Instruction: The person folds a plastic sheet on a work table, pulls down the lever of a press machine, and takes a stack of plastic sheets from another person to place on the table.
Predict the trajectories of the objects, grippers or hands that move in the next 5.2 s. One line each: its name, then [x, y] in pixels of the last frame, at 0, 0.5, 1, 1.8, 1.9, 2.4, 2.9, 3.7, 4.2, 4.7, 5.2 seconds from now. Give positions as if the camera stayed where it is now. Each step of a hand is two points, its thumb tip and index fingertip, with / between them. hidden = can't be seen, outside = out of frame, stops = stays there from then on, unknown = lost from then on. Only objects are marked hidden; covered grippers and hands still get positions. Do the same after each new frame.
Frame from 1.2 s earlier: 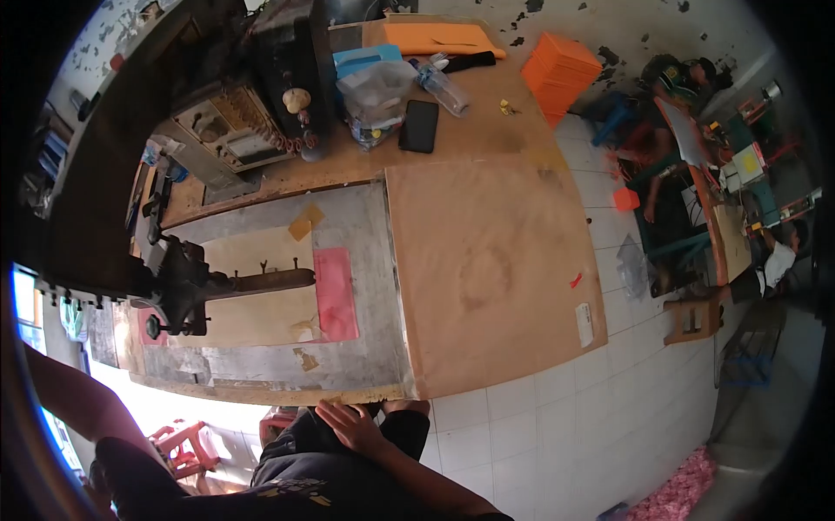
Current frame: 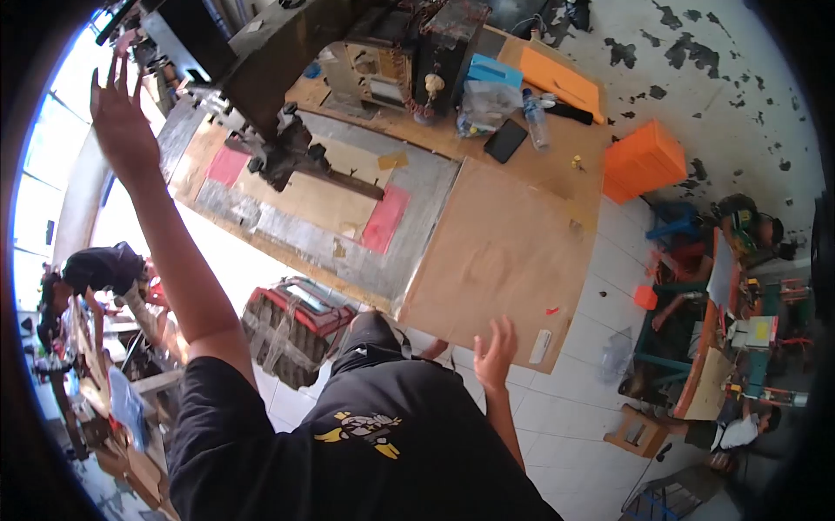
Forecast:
left hand: [108, 94]/[104, 69] [414, 350]/[402, 321] [435, 355]/[438, 323] [449, 359]/[456, 328] [455, 359]/[463, 329] [456, 347]/[469, 314] [426, 332]/[451, 304] [369, 299]/[375, 264] unknown
right hand: [479, 338]/[494, 324] [517, 357]/[529, 346] [516, 363]/[527, 353] [498, 363]/[508, 349] [492, 359]/[500, 345] [479, 335]/[486, 326] [467, 317]/[478, 310] [473, 319]/[482, 312] stops

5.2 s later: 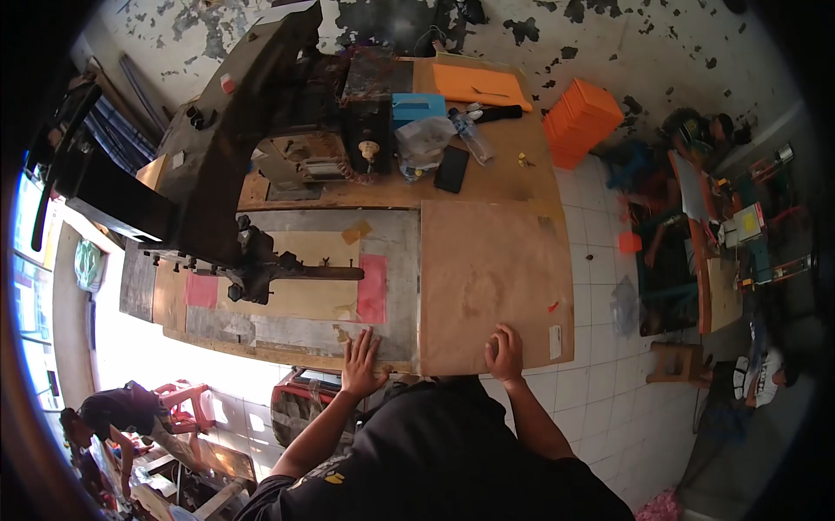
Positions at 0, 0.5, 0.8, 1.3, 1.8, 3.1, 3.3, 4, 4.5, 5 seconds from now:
stack of clear plastic sheets: hidden [756, 386] [756, 386] [756, 386] [756, 386] [756, 386] [607, 283] [561, 284] [550, 284] [539, 275]
right hand: [488, 344]/[495, 335] [491, 345]/[498, 336] [492, 345]/[499, 337] [492, 346]/[498, 337] [492, 346]/[498, 337] [520, 370]/[520, 365] [517, 374]/[518, 368] [509, 381]/[511, 376] [522, 383]/[522, 377] [574, 323]/[573, 318]

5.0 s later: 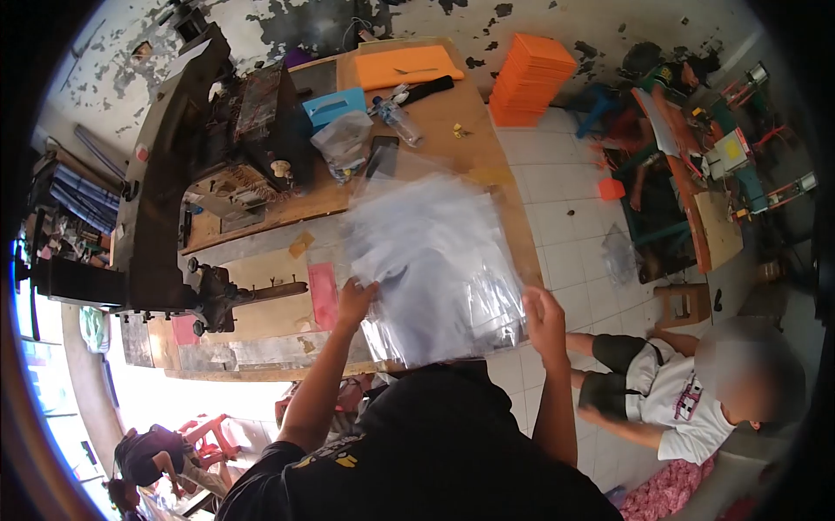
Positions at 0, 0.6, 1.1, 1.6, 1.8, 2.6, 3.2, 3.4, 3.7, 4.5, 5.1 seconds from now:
stack of clear plastic sheets: [433, 267] [442, 260] [463, 264] [453, 275] [446, 277] [438, 276] stops
left hand: [376, 284]/[363, 278] [447, 323]/[430, 286] [450, 325]/[438, 290] [457, 327]/[443, 293] [459, 329]/[442, 297] [390, 513]/[384, 514] [424, 516]/[426, 510] outside/[409, 518] outside outside/[429, 517] [427, 519]/[431, 514]
right hand: [524, 302]/[525, 294] [487, 295]/[499, 264] [493, 297]/[504, 267] [498, 299]/[509, 269] [499, 300]/[510, 270] [530, 334]/[540, 317] [518, 338]/[532, 318] [516, 343]/[531, 323] [518, 342]/[531, 323] [516, 345]/[531, 323] [514, 343]/[525, 314]

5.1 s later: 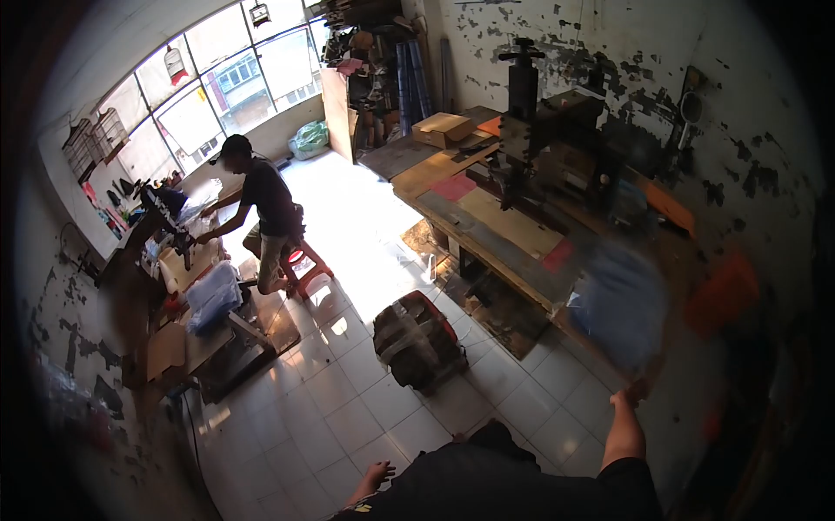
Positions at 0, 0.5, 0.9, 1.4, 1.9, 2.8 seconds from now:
left hand: [388, 458]/[392, 462] [388, 469]/[391, 473] [389, 458]/[392, 461] [388, 460]/[390, 463] [391, 460]/[394, 464] [417, 413]/[417, 418]
right hand: [612, 399]/[633, 387] [613, 399]/[637, 387] [610, 398]/[634, 390] [610, 402]/[633, 389] [611, 403]/[633, 392] [613, 377]/[635, 373]

